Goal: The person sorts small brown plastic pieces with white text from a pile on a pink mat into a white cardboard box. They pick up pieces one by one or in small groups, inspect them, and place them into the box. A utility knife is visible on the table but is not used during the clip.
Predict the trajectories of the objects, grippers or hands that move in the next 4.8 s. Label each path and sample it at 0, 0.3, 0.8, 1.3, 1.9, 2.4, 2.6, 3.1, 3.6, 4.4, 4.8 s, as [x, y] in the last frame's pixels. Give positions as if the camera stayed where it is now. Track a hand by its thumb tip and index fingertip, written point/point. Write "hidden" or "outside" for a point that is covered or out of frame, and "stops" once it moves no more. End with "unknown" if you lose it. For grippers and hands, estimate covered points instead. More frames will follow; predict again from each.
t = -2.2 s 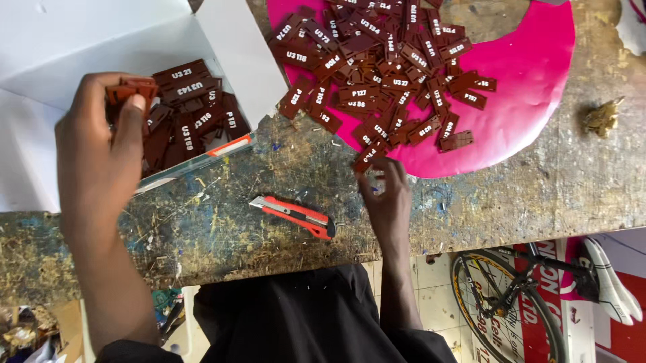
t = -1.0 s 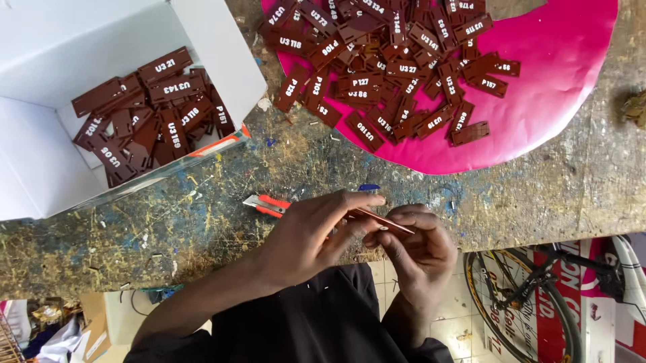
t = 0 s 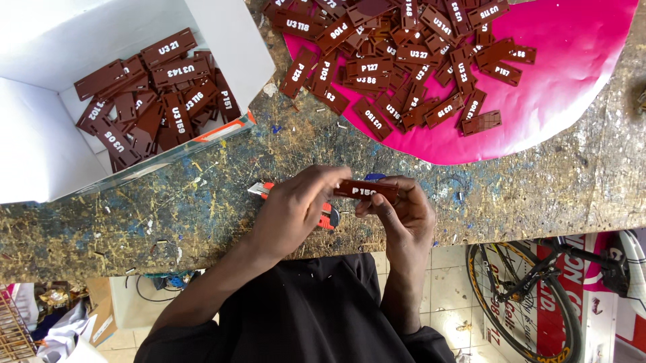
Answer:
brown plastic tag marked P 150: [364, 191] [366, 189] [366, 185] [361, 174] [360, 178] [340, 168] [349, 162] [328, 179] [289, 148] [225, 100] [225, 100]
left hand: [329, 187]/[350, 169] [335, 189]/[349, 170] [334, 185]/[342, 174] [309, 162]/[320, 153] [320, 178]/[321, 170] [306, 167]/[309, 171] [282, 160]/[293, 151] [278, 175]/[275, 174] [260, 197]/[263, 168] [384, 125]/[378, 118] [409, 61]/outside
right hand: [377, 200]/[381, 189] [376, 196]/[379, 186] [378, 193]/[380, 182] [374, 185]/[376, 170] [372, 188]/[375, 174] [353, 182]/[360, 176] [363, 178]/[368, 173] [355, 164]/[346, 166] [372, 166]/[355, 163] [464, 30]/[517, 8] [402, 47]/[441, 7]

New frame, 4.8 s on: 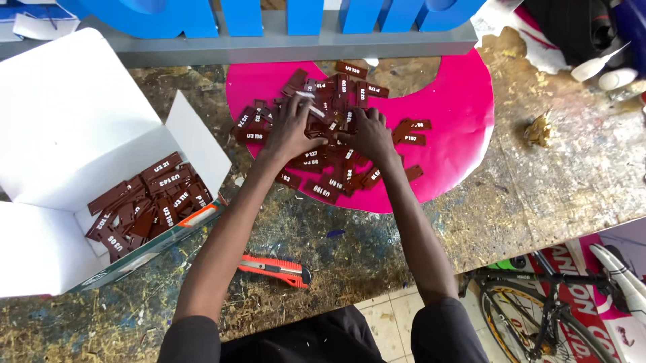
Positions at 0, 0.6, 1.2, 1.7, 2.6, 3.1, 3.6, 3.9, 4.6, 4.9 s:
orange utility knife: [273, 269] [273, 258] [270, 249] stops
bunch of brown tags including U3 83: hidden [298, 123] [262, 120] [272, 119] [263, 123] [305, 136] [301, 147] [302, 153] [292, 141] [263, 131]
small handful of brown plastic tags: hidden hidden [383, 122] [387, 114] [313, 149] [322, 138] [326, 143] [338, 139] [344, 140] [362, 143]
left hand: [333, 147]/[319, 97] [294, 138]/[302, 117] [262, 122]/[243, 114] [285, 129]/[283, 129] [266, 129]/[258, 119] [307, 159]/[310, 124] [306, 167]/[310, 130] [306, 168]/[312, 132] [306, 151]/[294, 123] [287, 131]/[272, 113]
right hand: [330, 139]/[351, 111] [354, 138]/[351, 115] [386, 126]/[379, 98] [390, 106]/[400, 95] [311, 146]/[310, 132] [324, 140]/[329, 128] [329, 134]/[328, 121] [341, 132]/[344, 117] [343, 133]/[354, 117] [355, 129]/[363, 112]

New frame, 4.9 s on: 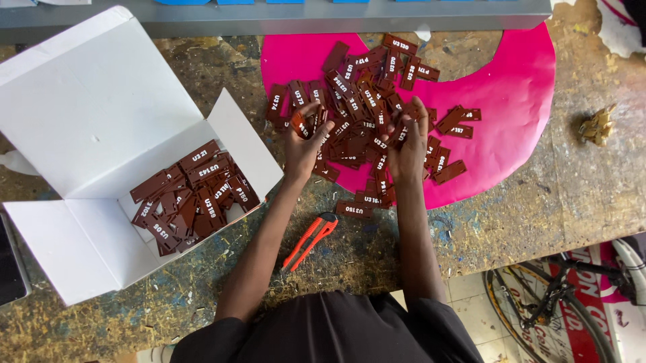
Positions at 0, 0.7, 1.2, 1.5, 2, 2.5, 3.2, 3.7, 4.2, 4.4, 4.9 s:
bunch of brown tags including U3 83: [308, 121] [338, 130] [317, 122] [323, 125] [330, 129] [341, 135] [347, 139] [346, 136] [353, 142] stops
small handful of brown plastic tags: [403, 128] [359, 134] [360, 153] [185, 230] [195, 193] stops
left hand: [334, 123]/[318, 101] [344, 136]/[348, 110] [333, 133]/[319, 90] [342, 150]/[328, 96] [348, 130]/[344, 108] [353, 147]/[351, 134] [354, 152]/[363, 126] [352, 149]/[354, 115] [357, 151]/[371, 128] stops
right hand: [405, 121]/[414, 102] [349, 137]/[350, 136] [357, 154]/[350, 140] [190, 251]/[168, 247] [330, 145]/[338, 126] [353, 132]/[359, 119] [359, 140]/[367, 129] [366, 143]/[366, 126] [371, 143]/[361, 132] stops

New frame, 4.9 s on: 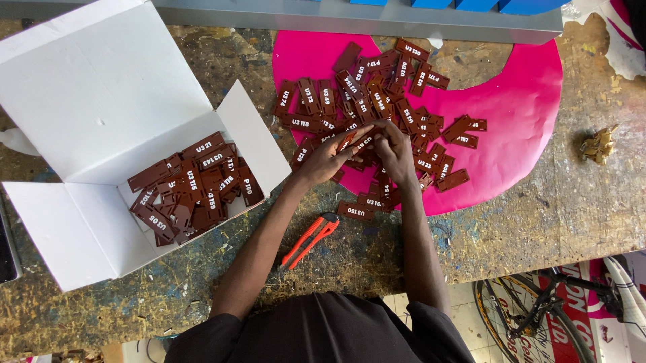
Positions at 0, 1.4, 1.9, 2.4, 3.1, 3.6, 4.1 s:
bunch of brown tags including U3 83: [356, 142] [378, 225] [194, 164] [193, 180] stops
left hand: [361, 150]/[375, 127] [377, 224]/[422, 226] [206, 169]/[184, 159] [374, 215]/[364, 186] [353, 214]/[363, 189] [354, 199]/[368, 185] [354, 199]/[362, 183]
right hand: [380, 144]/[366, 130] [396, 126]/[385, 136] [435, 115]/[424, 135] [381, 226]/[407, 196] [396, 167]/[441, 157] [400, 171]/[431, 153] [446, 179]/[450, 161]

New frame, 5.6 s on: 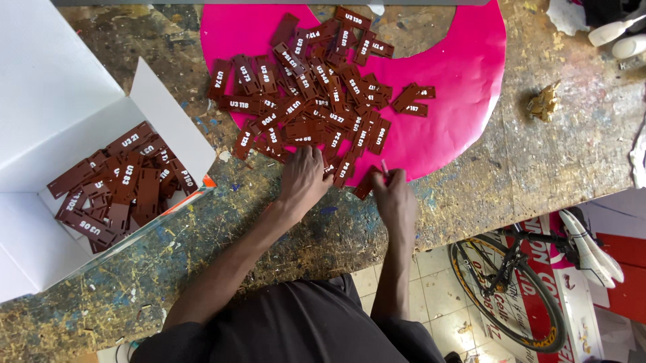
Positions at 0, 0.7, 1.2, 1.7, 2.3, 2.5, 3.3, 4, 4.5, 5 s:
thick stack of brown plastic tags: [376, 176] [395, 140] [391, 127] [385, 125] [368, 156] [330, 167] [281, 146] [113, 164] [153, 169] [156, 156]
few brown plastic tags: hidden [325, 163] [344, 171] [350, 170] [328, 165] [296, 159] [256, 159] [88, 177] [139, 178] hidden
left hand: [332, 182]/[317, 164] [324, 183]/[316, 170] [346, 189]/[334, 171] [342, 187]/[341, 174] [336, 169]/[336, 166] [298, 168]/[299, 132] [259, 176]/[243, 140] [101, 191]/[113, 167] [116, 143]/[112, 136] [275, 214]/[284, 186]
right hand: [376, 182]/[383, 186] [394, 151]/[396, 158] [379, 138]/[398, 138] [378, 146]/[394, 142] [382, 154]/[364, 145] [336, 152]/[325, 152] [257, 169]/[258, 144] [113, 196]/[78, 158] [136, 203]/[115, 164] [305, 159]/[305, 108]

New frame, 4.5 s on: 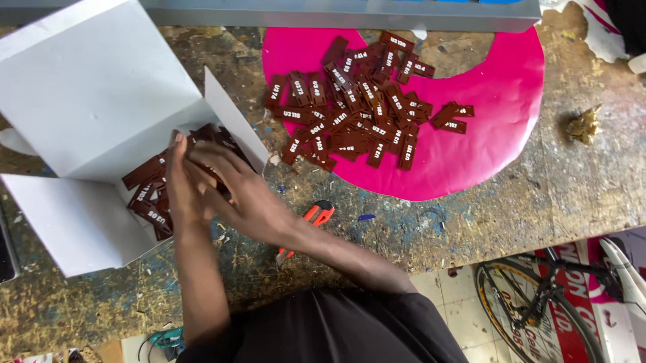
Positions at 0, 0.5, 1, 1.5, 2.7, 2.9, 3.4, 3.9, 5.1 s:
handful of brown plastic tags: hidden [332, 144] [335, 144] [343, 151] [335, 151] [333, 155] [336, 152] [339, 149] [362, 182]
left hand: [186, 138]/[178, 133] [328, 204]/[336, 180] [327, 162]/[306, 129] [326, 168]/[334, 144] [327, 144]/[321, 128] [304, 133]/[301, 121] [307, 142]/[289, 123] [321, 148]/[333, 139] [359, 158]/[369, 156]
right hand: [202, 189]/[189, 153] [343, 165]/[346, 117] [346, 165]/[346, 134] [349, 167]/[363, 154] [328, 161]/[325, 153] [337, 163]/[333, 157] [352, 151]/[350, 145] [326, 166]/[344, 141] [359, 145]/[354, 152]

